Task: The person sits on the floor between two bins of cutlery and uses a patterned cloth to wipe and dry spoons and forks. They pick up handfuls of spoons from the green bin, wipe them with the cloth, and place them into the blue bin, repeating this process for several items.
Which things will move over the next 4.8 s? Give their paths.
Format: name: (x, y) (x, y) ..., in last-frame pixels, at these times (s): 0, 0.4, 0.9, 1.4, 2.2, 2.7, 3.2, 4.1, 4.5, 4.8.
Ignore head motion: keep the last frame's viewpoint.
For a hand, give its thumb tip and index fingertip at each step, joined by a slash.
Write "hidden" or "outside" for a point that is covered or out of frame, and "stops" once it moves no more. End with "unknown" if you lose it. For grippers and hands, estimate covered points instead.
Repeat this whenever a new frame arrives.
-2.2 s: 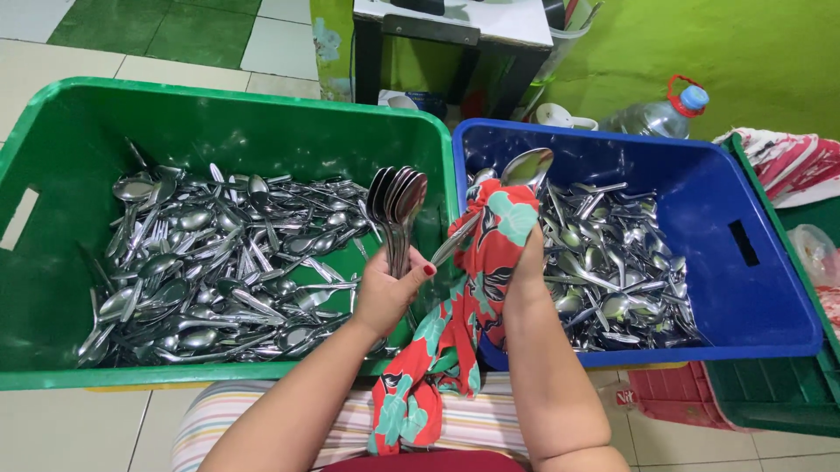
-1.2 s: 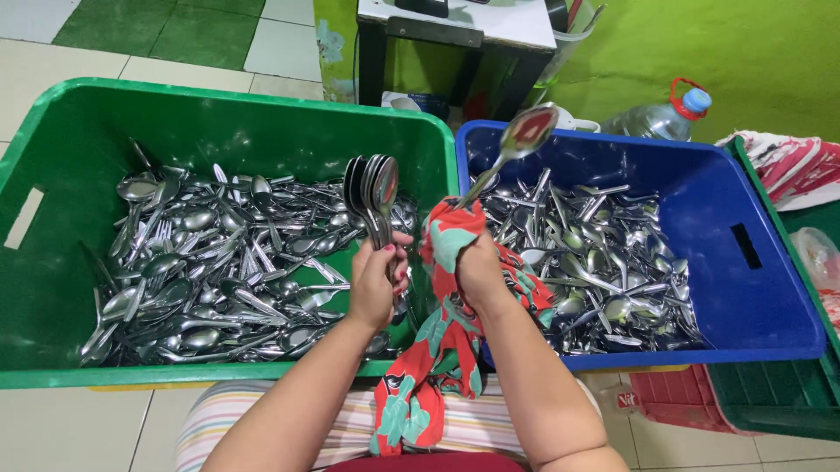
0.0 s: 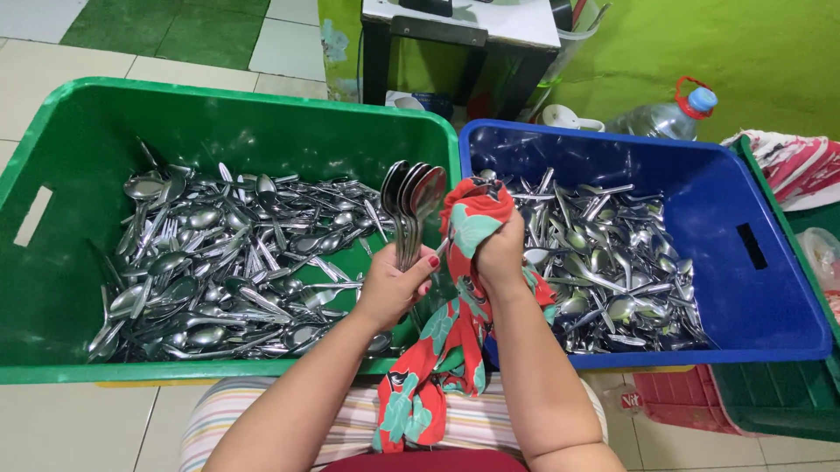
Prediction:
red and teal patterned cloth: (457, 308) (465, 301) (455, 305) (465, 301) (453, 308) (469, 302) (452, 310) (461, 304) (487, 271) (462, 285)
bunch of metal spoons: (411, 212) (416, 216) (408, 213) (408, 216) (388, 212) (388, 212) (369, 210) (388, 200) (406, 202) (404, 203)
metal spoon: (444, 245) (460, 236) (459, 234) (457, 233) (466, 204) (502, 197) (491, 193) (536, 128) hidden hidden
left hand: (438, 253)/(438, 257) (442, 255)/(443, 264) (434, 254)/(435, 264) (437, 258)/(439, 266) (423, 250)/(426, 257) (433, 256)/(421, 256) (420, 247)/(409, 252) (403, 237)/(418, 224) (416, 244)/(425, 234) (423, 248)/(425, 250)
right hand: (481, 186)/(463, 194) (510, 190)/(505, 197) (464, 205)/(464, 215) (504, 201)/(501, 201) (468, 201)/(462, 214) (515, 198)/(492, 192) (481, 209)/(465, 216) (523, 187)/(483, 178) (509, 159)/(498, 147) (460, 197)/(473, 180)

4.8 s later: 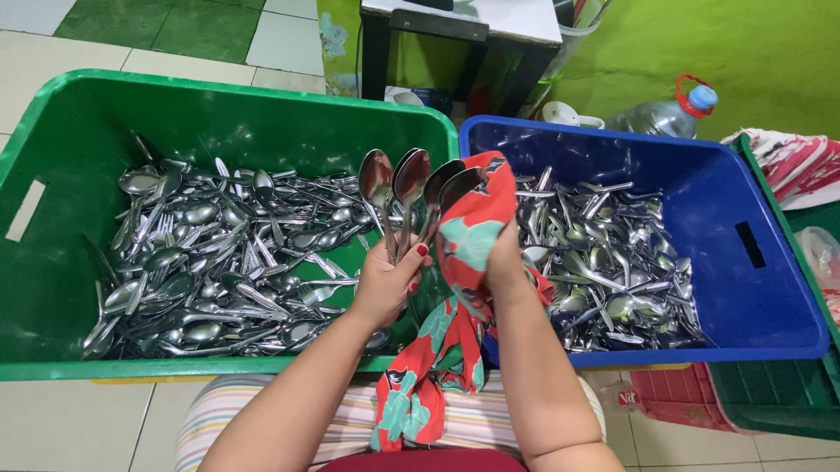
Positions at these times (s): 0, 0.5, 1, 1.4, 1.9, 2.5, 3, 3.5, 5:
red and teal patterned cloth: (462, 282) (457, 303) (454, 299) (465, 298) (445, 308) (449, 313) (452, 311) (449, 307) (521, 249)
bunch of metal spoons: (404, 199) (405, 206) (400, 204) (395, 207) (374, 205) (376, 200) (370, 201) (361, 198) (401, 195)
metal spoon: (446, 207) (441, 244) (447, 236) (453, 229) (446, 201) (466, 198) (481, 191) (512, 141) hidden
left hand: (423, 245)/(425, 247) (435, 250)/(428, 260) (432, 251)/(426, 262) (429, 249)/(424, 261) (417, 244)/(414, 258) (408, 253)/(408, 250) (416, 245)/(407, 250) (414, 239)/(398, 247) (430, 244)/(421, 215)
right hand: (460, 193)/(474, 176) (493, 186)/(473, 192) (452, 199)/(465, 181) (519, 190)/(503, 198) (424, 225)/(432, 230) (445, 208)/(448, 213) (460, 199)/(469, 211) (425, 226)/(432, 207) (650, 191)/(636, 148)

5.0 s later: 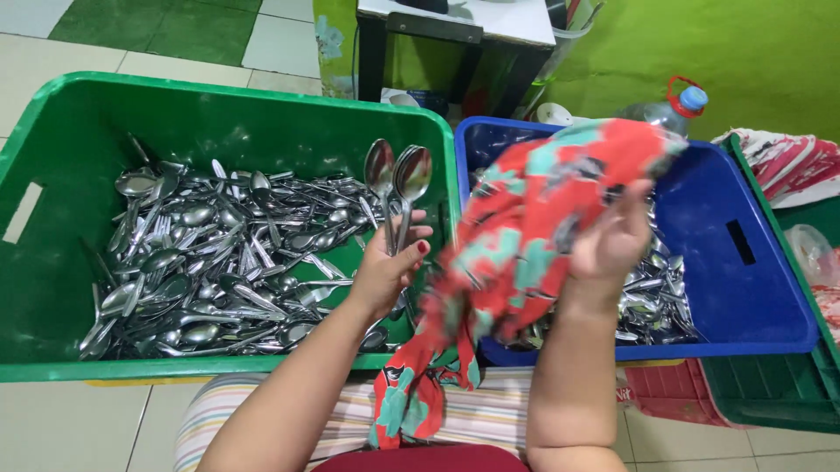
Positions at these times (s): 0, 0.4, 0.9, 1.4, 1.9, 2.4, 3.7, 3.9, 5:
red and teal patterned cloth: (518, 243) (486, 266) (477, 259) (537, 211) (509, 250) (522, 238) (541, 277) (455, 289) (457, 285)
bunch of metal spoons: (399, 191) (431, 210) (374, 188) (384, 190) (393, 195) (402, 193) (401, 199) (415, 202) (423, 216)
left hand: (429, 240)/(420, 211) (450, 265)/(440, 234) (404, 229)/(401, 227) (407, 226)/(403, 228) (421, 232)/(410, 237) (431, 239)/(417, 239) (404, 240)/(422, 237) (414, 242)/(433, 247) (441, 260)/(444, 260)
right hand: (645, 184)/(630, 141) (562, 177)/(565, 174) (615, 173)/(591, 180) (660, 189)/(651, 164) (607, 182)/(601, 195) (641, 174)/(605, 162) (531, 226)/(567, 202) (467, 227)/(472, 212) (474, 219)/(478, 207)

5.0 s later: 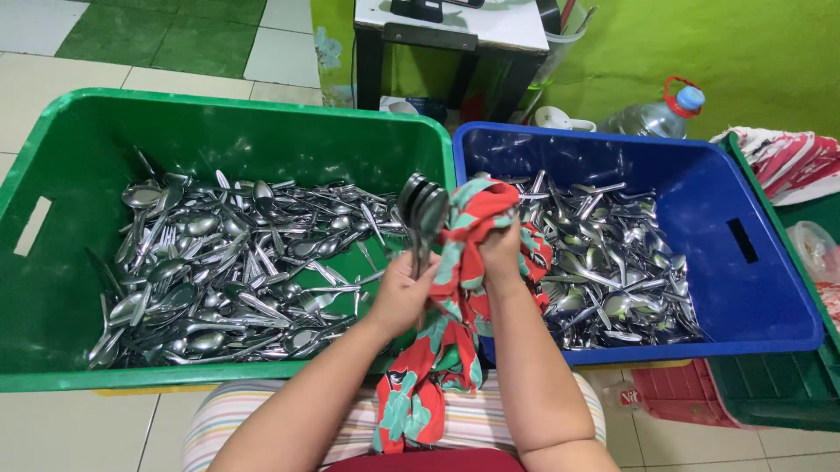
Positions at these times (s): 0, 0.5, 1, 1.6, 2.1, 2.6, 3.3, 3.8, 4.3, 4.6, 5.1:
red and teal patterned cloth: (457, 288) (455, 290) (473, 291) (457, 290) (448, 293) (444, 296) (480, 286) (455, 292) (460, 288) stops
bunch of metal spoons: (421, 220) (418, 221) (416, 221) (388, 214) (393, 211) (380, 212) (402, 204) (410, 215) (417, 220) (420, 221) (405, 222)
metal spoon: hidden hidden (450, 253) (493, 196) (490, 191) (485, 172) hidden hidden hidden hidden hidden
left hand: (441, 264)/(443, 263) (436, 257)/(437, 262) (435, 260)/(431, 273) (415, 251)/(416, 262) (416, 251)/(417, 254) (412, 249)/(406, 251) (409, 241)/(422, 228) (429, 261)/(427, 262) (431, 263)/(431, 271) (433, 266)/(432, 276) (424, 257)/(420, 269)
right hand: (473, 223)/(476, 211) (458, 215)/(475, 188) (534, 210)/(530, 203) (471, 221)/(477, 204) (446, 242)/(449, 222) (433, 243)/(429, 229) (531, 200)/(522, 208) (458, 235)/(459, 210) (458, 218)/(461, 204) (495, 203)/(494, 195) (486, 210)/(479, 214)

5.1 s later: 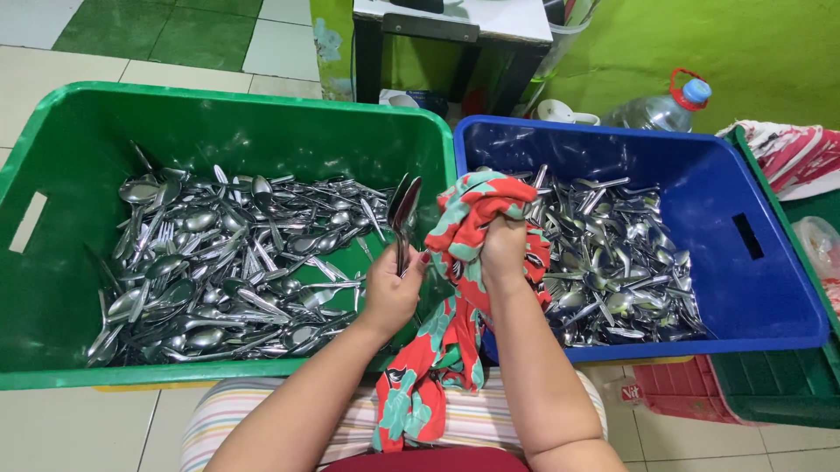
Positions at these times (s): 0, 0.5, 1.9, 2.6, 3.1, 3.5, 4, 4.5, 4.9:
red and teal patterned cloth: (462, 288) (445, 294) (475, 280) (461, 287) (458, 287) (466, 288) (456, 288) (452, 295) (468, 288)
bunch of metal spoons: (403, 218) (390, 213) (402, 204) (414, 216) (402, 211) (409, 216) (388, 213) (384, 209) (391, 213)
metal spoon: hidden (455, 190) (585, 165) hidden hidden hidden hidden hidden hidden
metal spoon: hidden hidden hidden hidden hidden hidden hidden (459, 191) (493, 197)
left hand: (423, 254)/(419, 266) (411, 245)/(413, 256) (413, 241)/(422, 226) (436, 262)/(435, 261) (429, 258)/(427, 258) (432, 265)/(429, 264) (425, 254)/(422, 259) stops
right hand: (485, 206)/(478, 209) (426, 239)/(423, 219) (517, 197)/(524, 175) (475, 224)/(465, 209) (444, 222)/(449, 197) (486, 203)/(477, 209) (460, 221)/(454, 201) (447, 229)/(451, 209) (494, 209)/(501, 201)

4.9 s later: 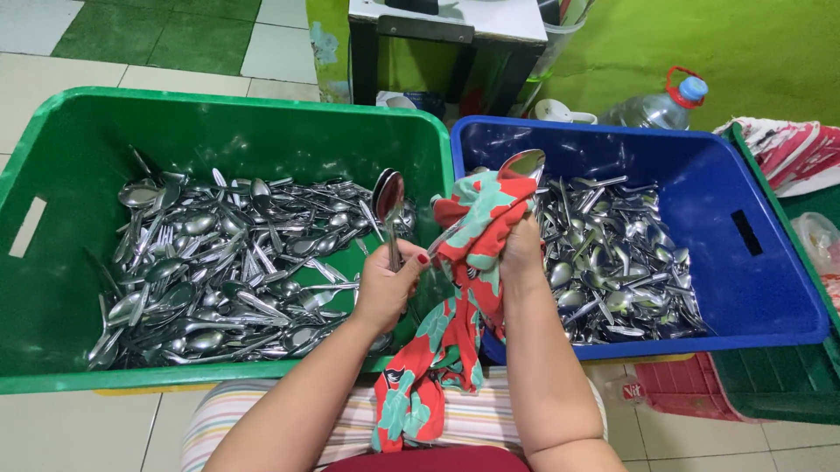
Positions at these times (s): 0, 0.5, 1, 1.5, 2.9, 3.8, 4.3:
red and teal patterned cloth: (466, 288) (440, 292) (450, 291) (469, 283) (470, 287) (439, 300) (457, 290)
bunch of metal spoons: (388, 214) (369, 210) (368, 201) (380, 213) (418, 225) (385, 214) (387, 211)
metal spoon: (490, 197) (475, 166) (498, 135) hidden hidden hidden hidden
metal spoon: hidden hidden hidden (425, 210) (444, 251) (447, 189) (489, 183)
left hand: (427, 255)/(424, 256) (412, 244)/(407, 251) (385, 238)/(399, 217) (415, 244)/(422, 236) (433, 258)/(429, 276) (412, 242)/(417, 257) (415, 251)/(415, 261)
right hand: (491, 209)/(498, 201) (430, 246)/(429, 217) (456, 225)/(455, 196) (518, 197)/(501, 187) (501, 205)/(493, 188) (435, 236)/(433, 214) (464, 203)/(446, 192)

